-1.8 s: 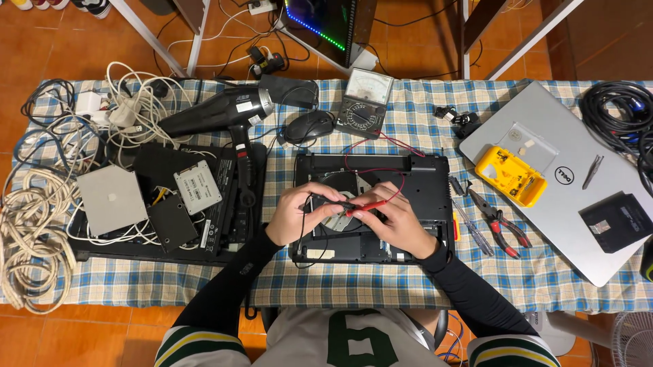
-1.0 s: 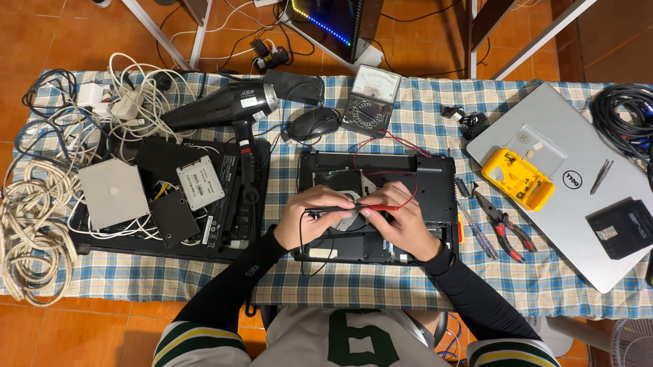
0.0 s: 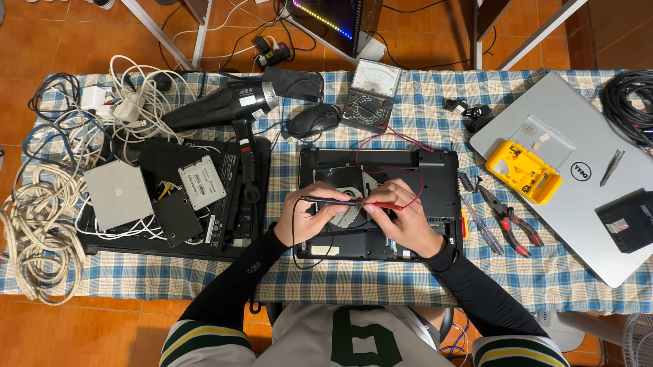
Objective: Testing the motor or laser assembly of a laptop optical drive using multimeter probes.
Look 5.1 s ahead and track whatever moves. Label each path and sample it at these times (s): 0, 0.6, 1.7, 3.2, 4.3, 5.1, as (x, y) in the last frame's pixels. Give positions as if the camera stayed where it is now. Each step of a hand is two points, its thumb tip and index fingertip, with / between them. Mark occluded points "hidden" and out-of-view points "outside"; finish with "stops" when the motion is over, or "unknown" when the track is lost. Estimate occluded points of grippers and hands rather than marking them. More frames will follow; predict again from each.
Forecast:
black multimeter probe: (326, 201) (325, 202) (326, 184) (332, 196) stops
left hand: (344, 210)/(345, 197) (343, 209)/(344, 198) (328, 192)/(329, 180) (341, 204)/(339, 200) (331, 201)/(337, 199) (330, 198)/(339, 198)

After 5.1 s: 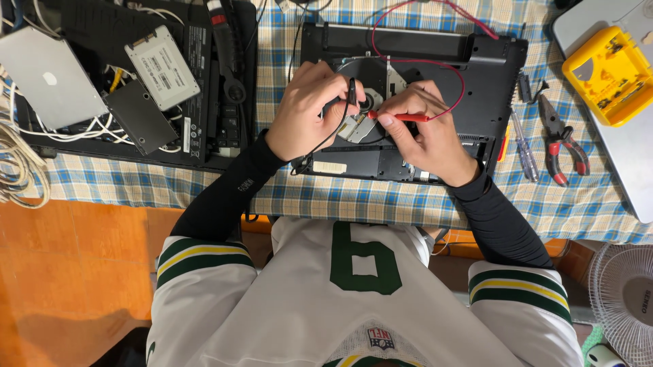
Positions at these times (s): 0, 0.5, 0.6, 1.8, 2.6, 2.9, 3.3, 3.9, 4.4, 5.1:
red multimeter probe: (402, 117) (404, 122) (403, 123) (404, 118) (403, 117) (405, 115) (417, 118) (397, 124) stops
black multimeter probe: (352, 93) (356, 98) (357, 97) (353, 89) (353, 85) (351, 80) (351, 92) (360, 108) (357, 115) (354, 108)
left hand: (343, 99)/(356, 101) (348, 103)/(360, 103) (349, 103)/(360, 101) (361, 105)/(358, 99) (361, 104)/(361, 92) (363, 100)/(362, 87) (360, 102)/(363, 85) (367, 123)/(371, 102) (367, 126)/(371, 112) (366, 120)/(366, 104)
right hand: (379, 121)/(388, 119) (383, 127)/(388, 122) (383, 128)/(386, 122) (384, 124)/(390, 120) (384, 122)/(390, 117) (386, 120)/(391, 115) (393, 121)/(399, 112) (380, 134)/(386, 115) (381, 131)/(391, 114) (380, 132)/(386, 115)

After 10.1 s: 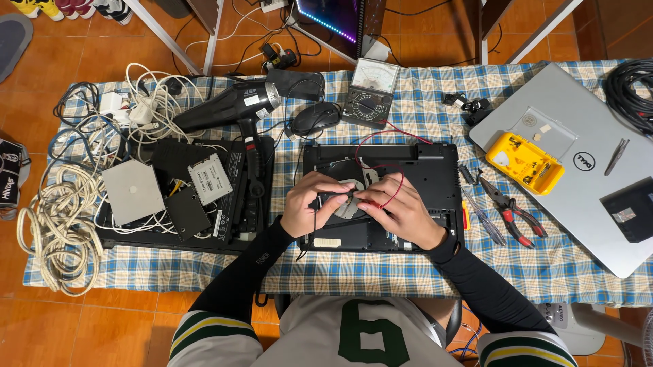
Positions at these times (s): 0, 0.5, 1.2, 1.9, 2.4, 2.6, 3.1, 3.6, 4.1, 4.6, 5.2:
red multimeter probe: (371, 201) (382, 192) (381, 186) (380, 179) (376, 169) (373, 173) (379, 173) (379, 181) stops
black multimeter probe: (337, 193) (310, 170) (307, 169) (293, 160) (296, 188) (305, 195) (316, 196) (326, 204) stops
left hand: (347, 199)/(345, 187) (320, 176)/(320, 157) (316, 174)/(305, 144) (295, 169)/(297, 158) (285, 194)/(276, 188) (301, 197)/(295, 191) (317, 198)/(312, 196) (326, 207)/(322, 203) (331, 208)/(329, 200) stops
right hand: (360, 207)/(360, 194) (367, 195)/(369, 183) (371, 192)/(371, 187) (374, 182)/(370, 172) (370, 174)/(369, 167) (368, 175)/(365, 171) (373, 170)/(375, 174) (370, 181)/(372, 183) (370, 184)/(369, 187) stops

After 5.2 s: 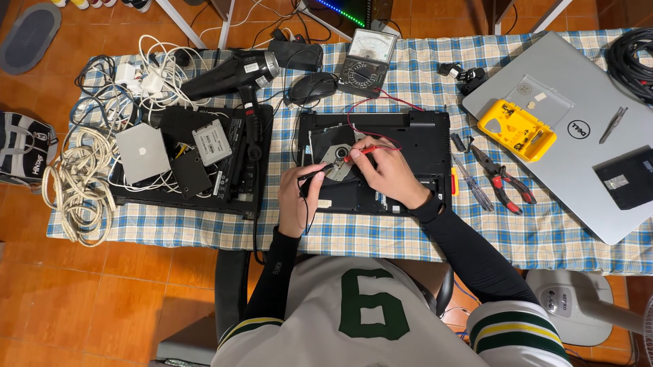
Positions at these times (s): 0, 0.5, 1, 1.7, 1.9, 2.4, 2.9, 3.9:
red multimeter probe: (361, 152) (361, 152) (360, 152) (356, 164) (352, 171) stops
black multimeter probe: (315, 173) (315, 174) (315, 174) (319, 170) (321, 168) (335, 170) (344, 173) (348, 172)
left hand: (323, 176)/(322, 167) (323, 175)/(322, 167) (322, 176)/(322, 166) (325, 173)/(320, 153) (331, 172)/(327, 154) (334, 176)/(333, 159) (316, 183)/(317, 167) (311, 278)/(316, 268)
right hand: (353, 154)/(353, 156) (353, 153)/(353, 156) (353, 154)/(352, 157) (346, 169)/(343, 161) (343, 178)/(337, 166) stops

